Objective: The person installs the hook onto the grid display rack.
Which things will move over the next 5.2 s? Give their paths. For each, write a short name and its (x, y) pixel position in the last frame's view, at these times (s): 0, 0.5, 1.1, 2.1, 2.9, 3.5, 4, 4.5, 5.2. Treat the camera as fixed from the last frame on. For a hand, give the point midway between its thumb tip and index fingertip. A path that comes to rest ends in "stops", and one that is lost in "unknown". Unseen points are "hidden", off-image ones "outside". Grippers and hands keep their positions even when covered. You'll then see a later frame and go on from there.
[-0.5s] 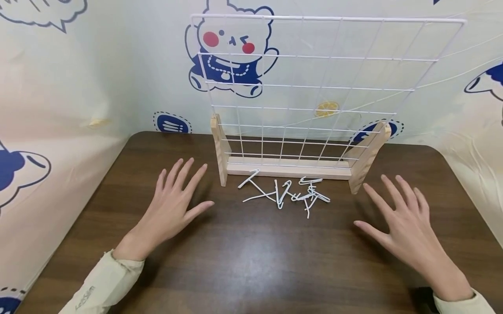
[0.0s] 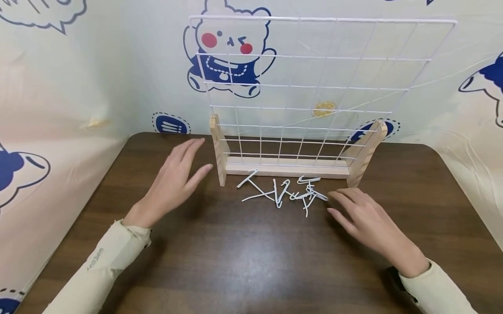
white metal hook: (301, 197) (302, 197) (306, 200) (309, 209) (300, 214) (300, 226) (312, 206) (331, 194) (347, 181)
left hand: (199, 152) (205, 111) (218, 117) stops
right hand: (323, 202) (299, 210) (303, 212) (313, 212) (295, 215) (295, 227) (310, 204) (329, 190) (350, 178)

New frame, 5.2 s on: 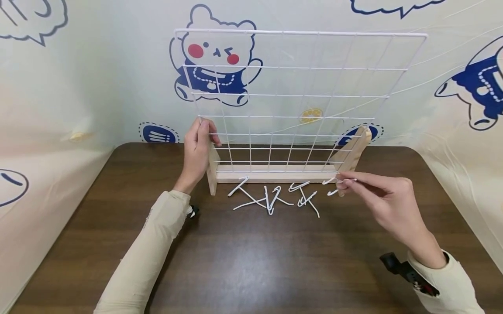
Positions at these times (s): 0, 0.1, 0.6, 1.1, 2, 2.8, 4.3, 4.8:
white metal hook: (336, 185) (339, 183) (341, 176) (367, 133) (394, 79) (387, 87) stops
right hand: (339, 182) (341, 182) (348, 173) (377, 126) (397, 76) (385, 90) (354, 150) (339, 168)

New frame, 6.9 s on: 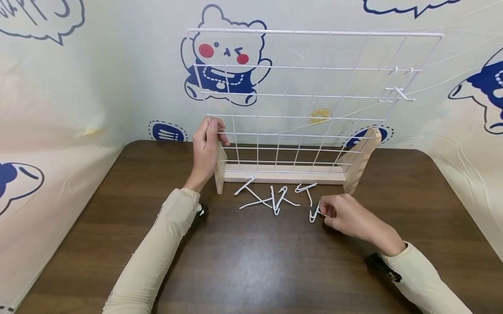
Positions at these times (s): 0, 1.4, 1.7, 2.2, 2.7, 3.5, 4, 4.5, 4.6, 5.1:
white metal hook: (316, 212) (313, 214) (312, 210) (313, 206) (312, 196) (314, 174) (315, 159) (316, 143) (316, 140) (313, 124)
right hand: (319, 216) (310, 212) (312, 207) (311, 203) (307, 200) (311, 185) (311, 172) (311, 155) (310, 152) (308, 135)

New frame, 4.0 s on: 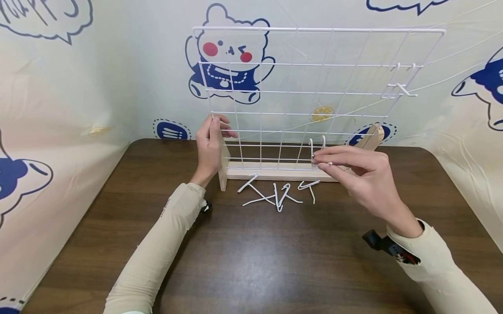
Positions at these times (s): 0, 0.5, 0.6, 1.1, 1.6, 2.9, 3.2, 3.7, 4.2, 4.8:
white metal hook: (317, 154) (318, 139) (318, 136) (316, 120) (315, 102) (310, 83) stops
right hand: (313, 167) (313, 151) (313, 148) (310, 131) (308, 109) (297, 92) (299, 102) (303, 129) (305, 146) (309, 163)

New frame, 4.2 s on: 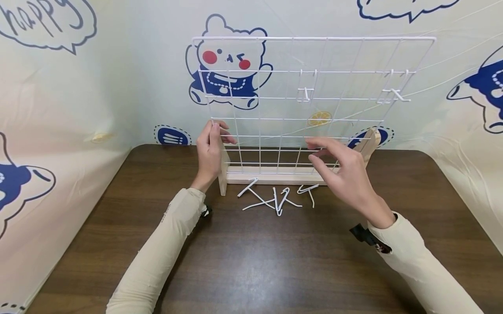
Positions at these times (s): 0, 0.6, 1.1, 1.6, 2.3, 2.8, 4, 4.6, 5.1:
white metal hook: (308, 189) (308, 189) (308, 189) (308, 189) (307, 189) (308, 189) (316, 204) (313, 200) (314, 199)
right hand: (302, 150) (307, 166) (307, 178) (304, 191) (300, 201) (304, 202) (311, 199) stops

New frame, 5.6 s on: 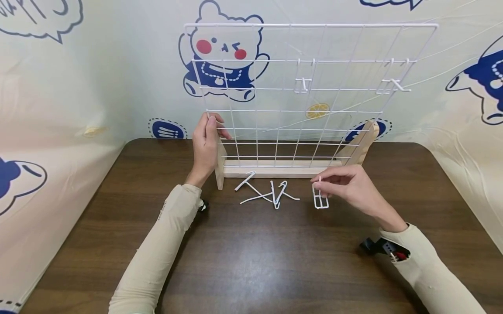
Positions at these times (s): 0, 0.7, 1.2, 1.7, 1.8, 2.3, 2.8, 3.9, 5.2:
white metal hook: (321, 195) (313, 195) (309, 188) (305, 183) (304, 182) (296, 174) (282, 161) (258, 125) (241, 103)
right hand: (310, 185) (305, 190) (303, 191) (298, 190) (297, 189) (288, 183) (274, 172) (247, 135) (227, 111)

